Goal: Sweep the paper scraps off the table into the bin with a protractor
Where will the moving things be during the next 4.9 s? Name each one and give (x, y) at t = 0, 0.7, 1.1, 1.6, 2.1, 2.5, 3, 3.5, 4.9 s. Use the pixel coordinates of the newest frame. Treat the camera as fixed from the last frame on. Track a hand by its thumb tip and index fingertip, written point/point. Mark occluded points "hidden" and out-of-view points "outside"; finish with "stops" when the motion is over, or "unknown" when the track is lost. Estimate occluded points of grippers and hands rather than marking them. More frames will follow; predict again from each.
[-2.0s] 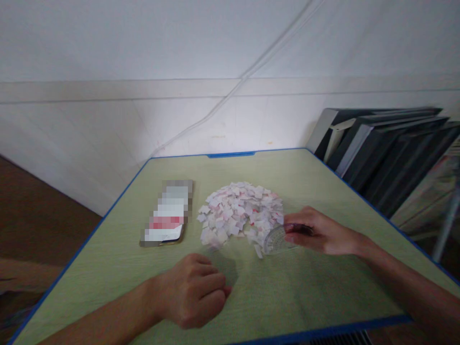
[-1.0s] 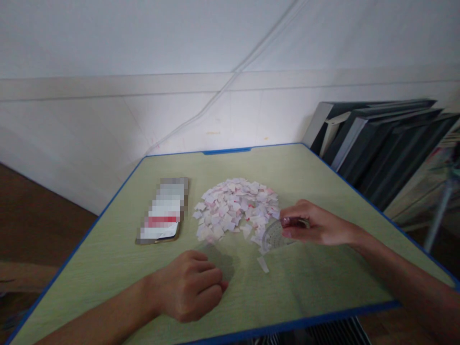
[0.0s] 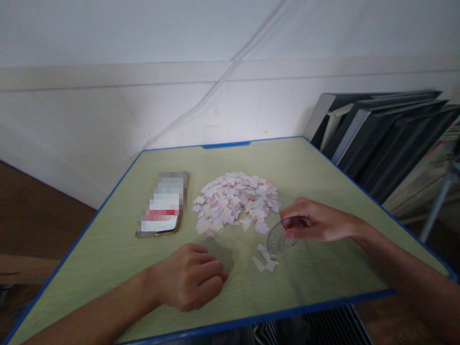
clear plastic protractor: (282, 236) (280, 232) (279, 222) (281, 225) (278, 218) (284, 229) (280, 225) (283, 232) (289, 284)
small bunch of white paper scraps: (265, 260) (262, 256) (266, 258) (266, 258) (266, 258) (269, 261) (269, 262) (269, 262) (307, 313)
right hand: (285, 236)/(298, 237) (284, 232)/(301, 233) (283, 223)/(300, 227) (284, 224)/(302, 227) (282, 220)/(297, 225) (286, 228)/(305, 231) (283, 225)/(301, 227) (287, 233)/(304, 234) (301, 286)/(322, 271)

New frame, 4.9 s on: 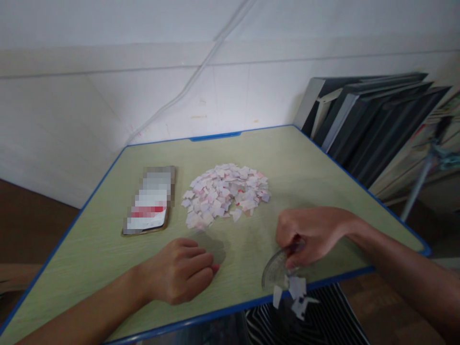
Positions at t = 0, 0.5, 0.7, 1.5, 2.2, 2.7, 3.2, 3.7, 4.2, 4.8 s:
clear plastic protractor: (279, 269) (283, 276) (280, 265) (299, 273) (299, 249) (301, 259) (266, 205) (263, 216) (267, 202) (256, 220)
right hand: (289, 271)/(310, 255) (297, 281)/(318, 261) (295, 272)/(317, 257) (323, 285)/(333, 261) (299, 246)/(313, 244) (301, 262)/(316, 254) (268, 206)/(276, 212) (266, 214)/(276, 220) (267, 202)/(275, 209) (261, 221)/(266, 227)

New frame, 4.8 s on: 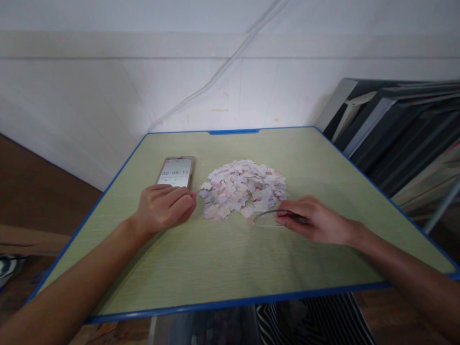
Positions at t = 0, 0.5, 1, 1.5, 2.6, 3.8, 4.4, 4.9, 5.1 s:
clear plastic protractor: (273, 218) (265, 228) (256, 223) (257, 231) (246, 210) (235, 229) (236, 235) (232, 232) (224, 248)
few pink paper scraps: (252, 221) (252, 237) (247, 243) (247, 243) (247, 243) (220, 261) (218, 263) (217, 264) (216, 267)
left hand: (195, 194)/(182, 210) (198, 195)/(186, 210) (200, 195)/(189, 209) (201, 197)/(191, 209) (197, 193)/(190, 205) (200, 195)/(193, 206) (201, 195)/(193, 206) (203, 196)/(195, 206) (204, 196)/(198, 205)
right hand: (279, 220)/(283, 226) (269, 230)/(271, 233) (262, 226)/(266, 231) (261, 234)/(268, 244) (246, 218)/(254, 225) (239, 232)/(250, 240) (239, 236)/(250, 244) (235, 235)/(247, 243) (229, 253)/(239, 259)

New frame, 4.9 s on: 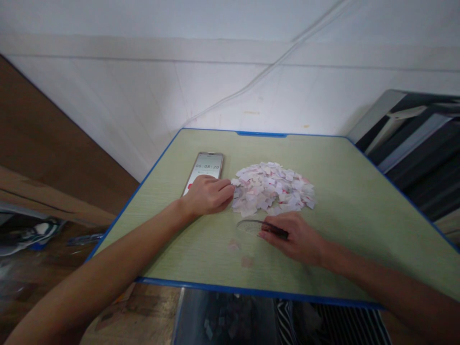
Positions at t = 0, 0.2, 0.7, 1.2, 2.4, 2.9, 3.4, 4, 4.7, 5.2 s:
clear plastic protractor: (257, 228) (249, 241) (242, 290) (243, 272) (271, 225) (284, 208) (288, 221) (287, 219) (294, 219) (290, 213)
few pink paper scraps: (241, 255) (240, 256) (229, 298) hidden hidden hidden hidden hidden hidden hidden
small bunch of white paper scraps: hidden hidden hidden hidden hidden (257, 222) (261, 228) (268, 232) stops
right hand: (260, 231)/(271, 241) (253, 247)/(262, 254) (248, 297)/(255, 293) (254, 277)/(260, 277) (280, 230)/(277, 231) (285, 210)/(288, 216) (296, 219)/(305, 229) (299, 221)/(305, 229) (300, 220)/(312, 230) (298, 218)/(306, 227)

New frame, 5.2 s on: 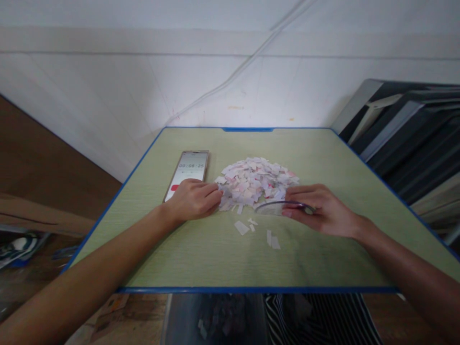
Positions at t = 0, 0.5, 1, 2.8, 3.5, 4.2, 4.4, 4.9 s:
clear plastic protractor: (275, 209) (272, 211) (273, 220) (285, 212) (299, 245) (309, 286) (277, 220) (279, 200)
small bunch of white paper scraps: (258, 233) (258, 233) (258, 232) (296, 249) (312, 269) hidden hidden hidden
right hand: (283, 213)/(290, 221) (277, 212)/(280, 218) (283, 221)/(290, 230) (291, 215)/(299, 220) (310, 252)/(325, 249) (325, 294)/(336, 285) (289, 229)/(296, 233) (286, 206)/(294, 211)

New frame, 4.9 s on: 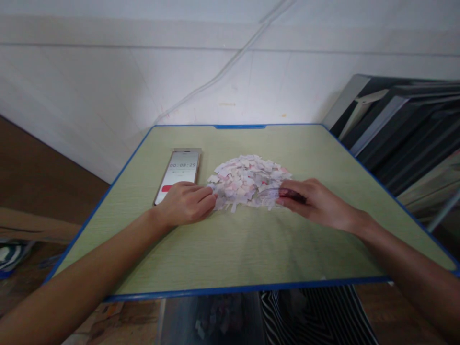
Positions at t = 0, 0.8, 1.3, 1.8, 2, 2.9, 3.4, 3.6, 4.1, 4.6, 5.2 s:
clear plastic protractor: (272, 196) (285, 210) (291, 204) (294, 209) (296, 209) (299, 209) (288, 210) (280, 208) (282, 209) (269, 202) (281, 227)
small bunch of white paper scraps: hidden (271, 224) (278, 234) (282, 236) (283, 237) (287, 243) stops
right hand: (279, 203)/(287, 207) (288, 210)/(301, 214) (295, 204)/(311, 208) (298, 208)/(314, 211) (303, 209)/(321, 211) (302, 211)/(318, 214) (291, 209)/(307, 212) (284, 209)/(299, 213) (286, 210)/(301, 213) (272, 205)/(286, 209) (286, 226)/(299, 227)

